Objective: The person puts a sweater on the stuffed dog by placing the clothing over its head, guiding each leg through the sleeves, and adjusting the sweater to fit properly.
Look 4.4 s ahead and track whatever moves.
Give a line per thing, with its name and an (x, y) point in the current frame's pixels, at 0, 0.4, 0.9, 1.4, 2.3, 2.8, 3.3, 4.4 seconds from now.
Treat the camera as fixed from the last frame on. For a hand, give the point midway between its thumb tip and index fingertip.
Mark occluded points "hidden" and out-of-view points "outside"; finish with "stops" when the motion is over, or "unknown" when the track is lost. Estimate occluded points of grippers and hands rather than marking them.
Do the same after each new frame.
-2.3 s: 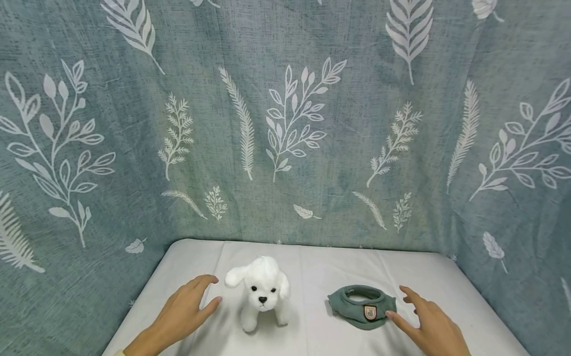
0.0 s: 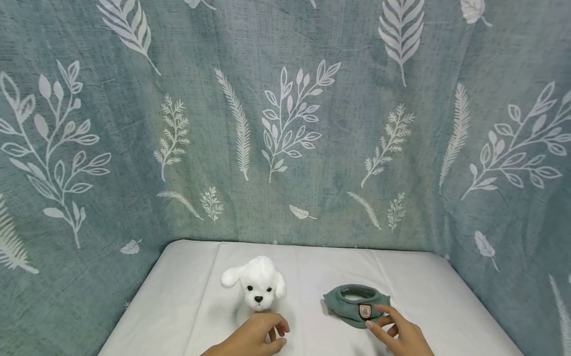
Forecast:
left hand: (294, 331) (311, 332) (328, 328) (334, 316) (343, 300) (345, 294) (350, 293) (353, 299)
right hand: (374, 308) (373, 308) (372, 307) (376, 304) (377, 298) (373, 293) (372, 291) (371, 301)

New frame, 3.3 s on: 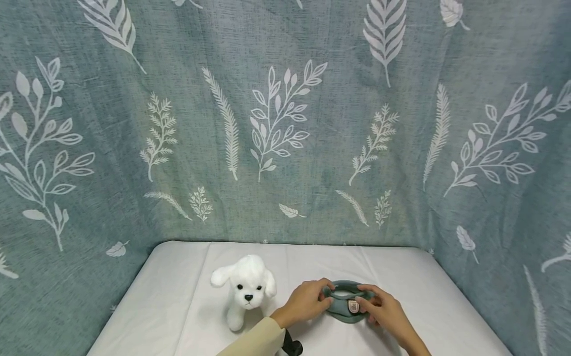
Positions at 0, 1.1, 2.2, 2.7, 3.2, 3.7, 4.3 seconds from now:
small green sweater with patch: (345, 302) (346, 303) (347, 302) (347, 299) (347, 295) (346, 291) (340, 281)
left hand: (339, 289) (342, 295) (343, 293) (342, 289) (343, 285) (341, 282) (337, 273)
right hand: (360, 287) (359, 296) (361, 295) (361, 292) (362, 288) (361, 284) (357, 275)

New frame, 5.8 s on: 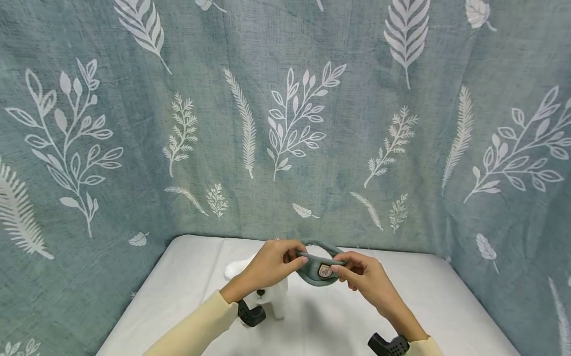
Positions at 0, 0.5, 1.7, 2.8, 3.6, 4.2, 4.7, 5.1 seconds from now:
white stuffed dog: (267, 292) (267, 292) (267, 292) (267, 292) (267, 292) (263, 272) stops
small green sweater with patch: (319, 266) (306, 261) (274, 260) (260, 273) (261, 277) (263, 286) stops
left hand: (314, 255) (301, 251) (270, 249) (254, 258) (263, 259) (259, 268) stops
right hand: (337, 261) (325, 255) (294, 252) (278, 259) (281, 256) (283, 264) stops

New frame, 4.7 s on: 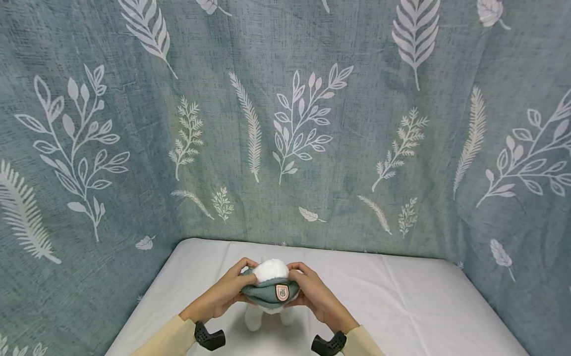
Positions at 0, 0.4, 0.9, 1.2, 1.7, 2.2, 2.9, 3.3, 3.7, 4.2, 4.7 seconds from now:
small green sweater with patch: (270, 291) (271, 294) (273, 295) (274, 297) (275, 293) (274, 296) (274, 302) (273, 309) stops
left hand: (267, 271) (266, 274) (266, 276) (267, 276) (270, 273) (272, 275) (273, 276) (272, 281) stops
right hand: (292, 269) (292, 272) (294, 274) (295, 274) (295, 274) (294, 273) (289, 275) (288, 281) (292, 275) stops

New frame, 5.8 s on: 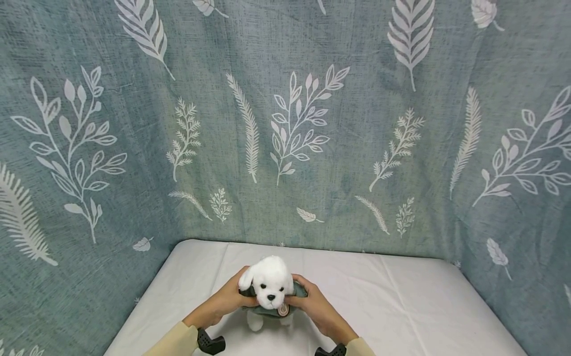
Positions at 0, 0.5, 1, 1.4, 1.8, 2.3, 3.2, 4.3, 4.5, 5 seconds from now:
white stuffed dog: (270, 292) (269, 292) (269, 292) (272, 290) (276, 286) (281, 294) (276, 298) (274, 301) (275, 302) (277, 305)
small green sweater with patch: (271, 311) (270, 313) (269, 313) (271, 308) (274, 300) (281, 293) (278, 280) (279, 277) stops
left hand: (270, 280) (268, 283) (271, 279) (272, 276) (275, 274) (284, 276) (280, 274) (272, 268) (280, 278) (288, 285)
right hand: (290, 282) (287, 284) (287, 284) (289, 280) (292, 278) (299, 275) (294, 278) (305, 275) (304, 276) (295, 285)

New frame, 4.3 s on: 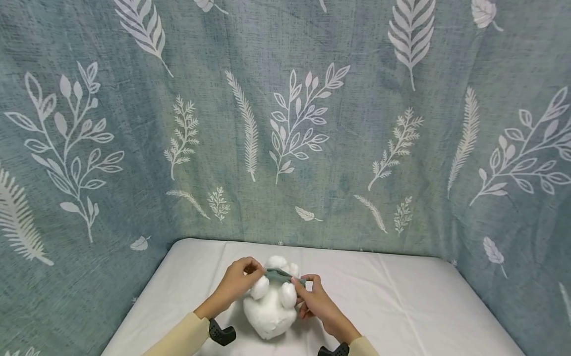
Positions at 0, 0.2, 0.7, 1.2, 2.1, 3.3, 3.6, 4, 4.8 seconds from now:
small green sweater with patch: (278, 276) (281, 277) (281, 274) (285, 274) (293, 284) (294, 287) (295, 289) (283, 288) (284, 290)
left hand: (271, 267) (279, 277) (287, 284) (288, 284) (291, 276) (298, 282) (296, 282) (277, 282) (282, 285)
right hand: (304, 274) (303, 275) (294, 284) (302, 279) (314, 285) (306, 283) (308, 288) (308, 287) (309, 294)

